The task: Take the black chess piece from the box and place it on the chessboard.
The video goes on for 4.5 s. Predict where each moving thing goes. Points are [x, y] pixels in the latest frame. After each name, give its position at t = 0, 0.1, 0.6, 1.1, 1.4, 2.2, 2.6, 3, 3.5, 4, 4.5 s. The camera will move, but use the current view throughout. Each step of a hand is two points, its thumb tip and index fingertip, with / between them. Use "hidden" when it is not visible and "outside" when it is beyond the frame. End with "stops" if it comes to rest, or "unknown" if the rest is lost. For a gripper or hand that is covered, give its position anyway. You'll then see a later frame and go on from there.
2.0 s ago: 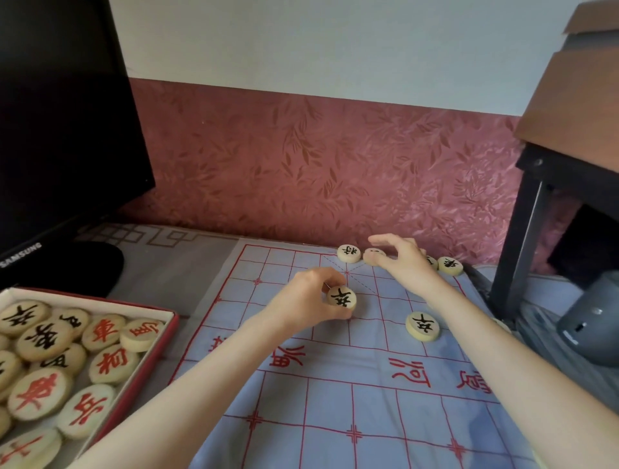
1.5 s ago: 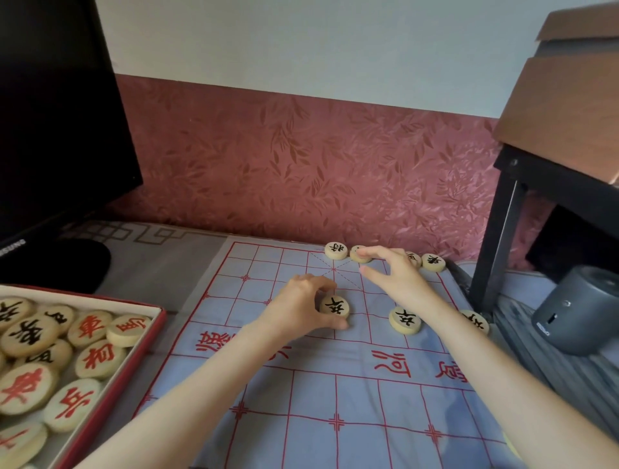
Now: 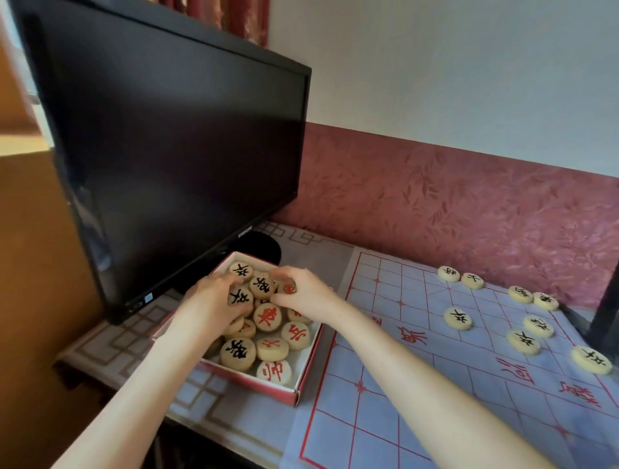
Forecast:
black soldier chess piece: [239, 297] [240, 298] [242, 296] [289, 281] [340, 281] [431, 286] [425, 285] [410, 285] [402, 296] stops
black elephant chess piece: [262, 285] [262, 285] [267, 285] [328, 274] [377, 277] [506, 282] [497, 285] stops
left hand: [252, 300]/[244, 272] [252, 301]/[242, 274] [254, 298]/[244, 272] [303, 285]/[295, 260] [351, 286]/[345, 264] [444, 289]/[435, 274] [436, 288]/[430, 273] [422, 288]/[415, 272] [414, 298]/[408, 285] [397, 284]/[392, 269] [279, 282]/[288, 272]
right hand: [269, 297]/[267, 271] [265, 296]/[263, 269] [264, 297]/[265, 269] [322, 287]/[326, 262] [371, 290]/[373, 268] [496, 287]/[502, 275] [490, 288]/[495, 278] [492, 288]/[495, 272] [466, 276]/[460, 264] [440, 282]/[432, 267] [345, 295]/[336, 278]

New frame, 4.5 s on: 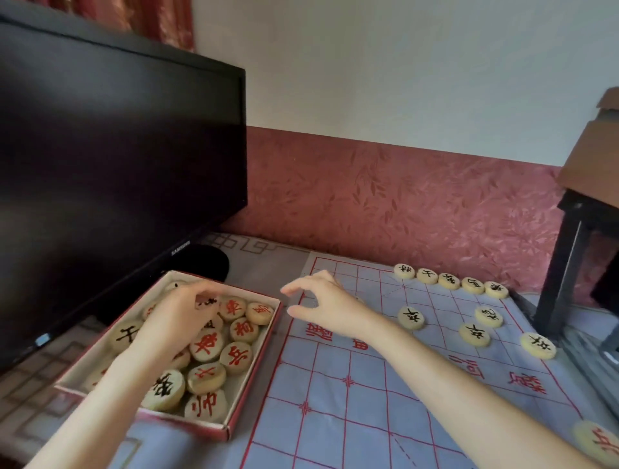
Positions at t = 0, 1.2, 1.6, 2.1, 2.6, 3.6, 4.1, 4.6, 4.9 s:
black chariot chess piece: [206, 303] [205, 306] [220, 288] [249, 290] [256, 301] [255, 307] [267, 302] [318, 265] [324, 252]
black horse chess piece: [210, 324] [210, 324] [210, 324] [210, 324] [208, 325] [202, 315] [221, 297] [273, 271] [275, 261]
left hand: [215, 301]/[226, 288] [164, 326]/[175, 309] [170, 322]/[184, 299] [194, 334]/[232, 316] [200, 333]/[221, 317] [206, 326]/[212, 296] [228, 308]/[226, 280] [281, 281]/[275, 259] [281, 271]/[274, 252]
right hand: [287, 308]/[278, 291] [195, 307]/[197, 289] [207, 297]/[214, 273] [235, 298]/[240, 273] [245, 309]/[246, 284] [245, 316]/[244, 292] [258, 310]/[260, 283] [311, 270]/[314, 255] [316, 255]/[324, 244]

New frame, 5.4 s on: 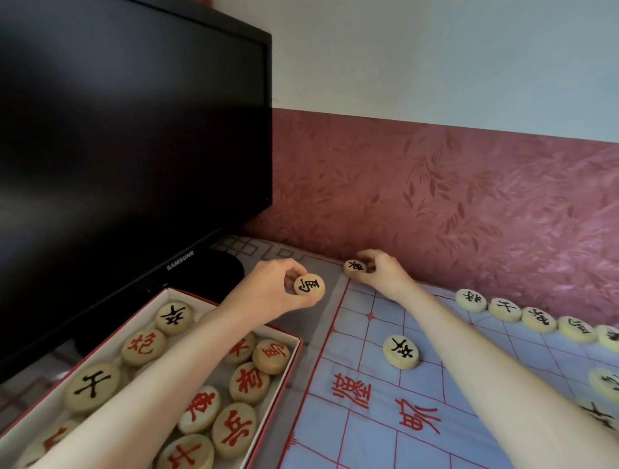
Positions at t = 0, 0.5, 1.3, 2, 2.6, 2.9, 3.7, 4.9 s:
black horse chess piece: [309, 286] [372, 270] [381, 277] stops
black elephant chess piece: outside outside outside outside outside outside [114, 445] [97, 419]
left hand: [318, 300]/[311, 276] [385, 276]/[370, 257] [385, 265]/[376, 248] [247, 304]/[263, 298] outside/[150, 428] outside/[170, 427] outside/[160, 411] [111, 454]/[121, 381]
right hand: [347, 271]/[357, 253] [417, 271]/[408, 264] [422, 289]/[411, 281] [293, 339]/[284, 316] [158, 456]/[156, 411] [198, 430]/[190, 401] [200, 437]/[186, 413] [187, 324]/[166, 292]

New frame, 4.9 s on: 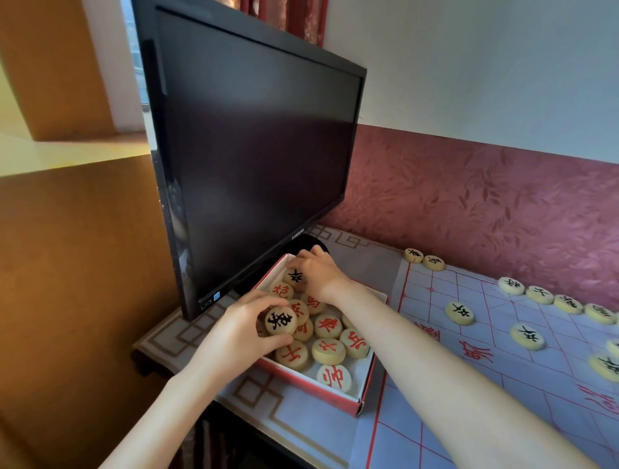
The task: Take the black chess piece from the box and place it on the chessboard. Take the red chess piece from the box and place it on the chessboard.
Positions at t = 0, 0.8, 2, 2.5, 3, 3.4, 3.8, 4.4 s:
black elephant chess piece: [280, 320] [331, 303] [407, 274] [454, 259] [455, 269] stops
black soldier chess piece: [295, 277] [405, 269] [406, 292] stops
left hand: [295, 339]/[294, 299] [343, 320]/[342, 286] [419, 288]/[416, 260] [464, 269]/[456, 250] [465, 276]/[457, 258] [464, 265]/[460, 252] [406, 261]/[412, 254] [306, 319]/[312, 296]
right hand: [302, 280]/[285, 257] [397, 277]/[398, 254] [449, 283]/[442, 265] [502, 289]/[492, 276] [502, 294]/[491, 280] [498, 296]/[487, 281] [465, 288]/[454, 273] [369, 304]/[362, 285]

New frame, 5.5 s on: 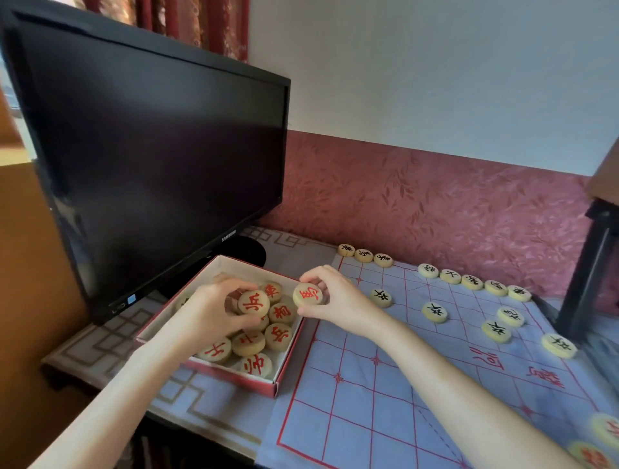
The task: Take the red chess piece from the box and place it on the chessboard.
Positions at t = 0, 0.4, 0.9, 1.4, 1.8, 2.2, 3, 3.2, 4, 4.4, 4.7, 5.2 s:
red soldier chess piece: [253, 304] [324, 346] [396, 436] [340, 436] [294, 420] [282, 395] [373, 350] [379, 355] stops
red horse chess piece: [309, 295] [379, 349] [465, 446] [420, 459] [349, 454] [318, 446] stops
red advisor chess piece: [249, 342] [249, 342] [249, 342] [249, 342] [249, 342] [249, 342] [249, 342] [249, 342] [249, 342] [249, 339] [248, 335] [292, 335]
red soldier chess piece: [279, 336] [279, 336] [279, 336] [279, 336] [279, 336] [279, 336] [279, 336] [279, 336] [279, 336] [280, 335] [280, 330] [363, 334]
left hand: [262, 316]/[262, 281] [336, 365]/[336, 325] [411, 464]/[411, 409] [354, 468]/[354, 410] [309, 447]/[310, 394] [294, 420]/[294, 368] [382, 364]/[376, 329] [386, 370]/[382, 333] [261, 344]/[251, 317] [265, 345]/[255, 322] [258, 348]/[248, 316] [306, 351]/[297, 320]
right hand: [295, 309]/[298, 282] [368, 369]/[366, 324] outside/[453, 406] outside/[408, 416] outside/[337, 408] outside/[312, 396] [429, 411]/[426, 381] [434, 412]/[429, 383] [316, 351]/[311, 327] [274, 344]/[281, 317] [270, 338]/[279, 312] [353, 345]/[360, 315]

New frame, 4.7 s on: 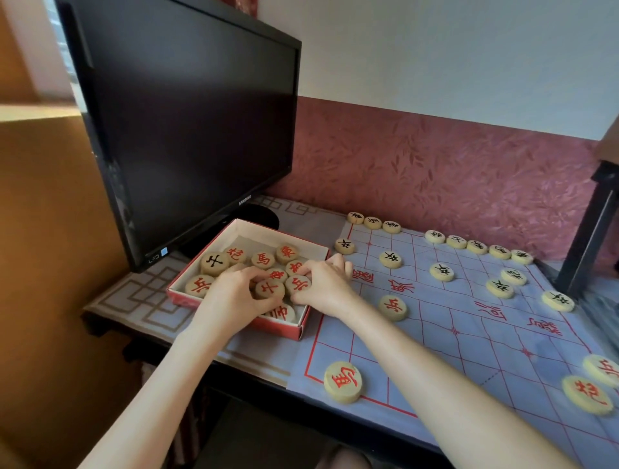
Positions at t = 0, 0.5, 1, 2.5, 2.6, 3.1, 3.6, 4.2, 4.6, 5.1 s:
red advisor chess piece: [270, 289] [313, 287] [394, 326] [434, 416] stops
red soldier chess piece: [299, 285] [379, 286] [475, 331] [456, 328] [456, 328] [456, 328] [456, 328] [456, 328] [456, 328] hidden
red advisor chess piece: [240, 299] [240, 299] [240, 299] [240, 299] [240, 299] [248, 297] [255, 296] [255, 294] [279, 277] [390, 321]
red general chess piece: [280, 312] [280, 312] [280, 312] [280, 312] [280, 312] [280, 312] [280, 313] [282, 300] [317, 285] [448, 358]
left hand: [281, 299]/[269, 271] [327, 298]/[318, 273] [412, 341]/[403, 307] [404, 359]/[401, 326] [353, 329]/[357, 307] [257, 298]/[252, 282] [265, 293]/[260, 271] [264, 295]/[259, 268] [290, 290]/[281, 259] [403, 333]/[398, 296]
right hand: [291, 291]/[298, 269] [370, 295]/[376, 269] [463, 344]/[466, 317] [433, 329]/[428, 305] [414, 323]/[407, 299] [281, 313]/[276, 291] [284, 315]/[273, 295] [282, 310]/[273, 288] [315, 301]/[310, 263] [447, 375]/[431, 331]

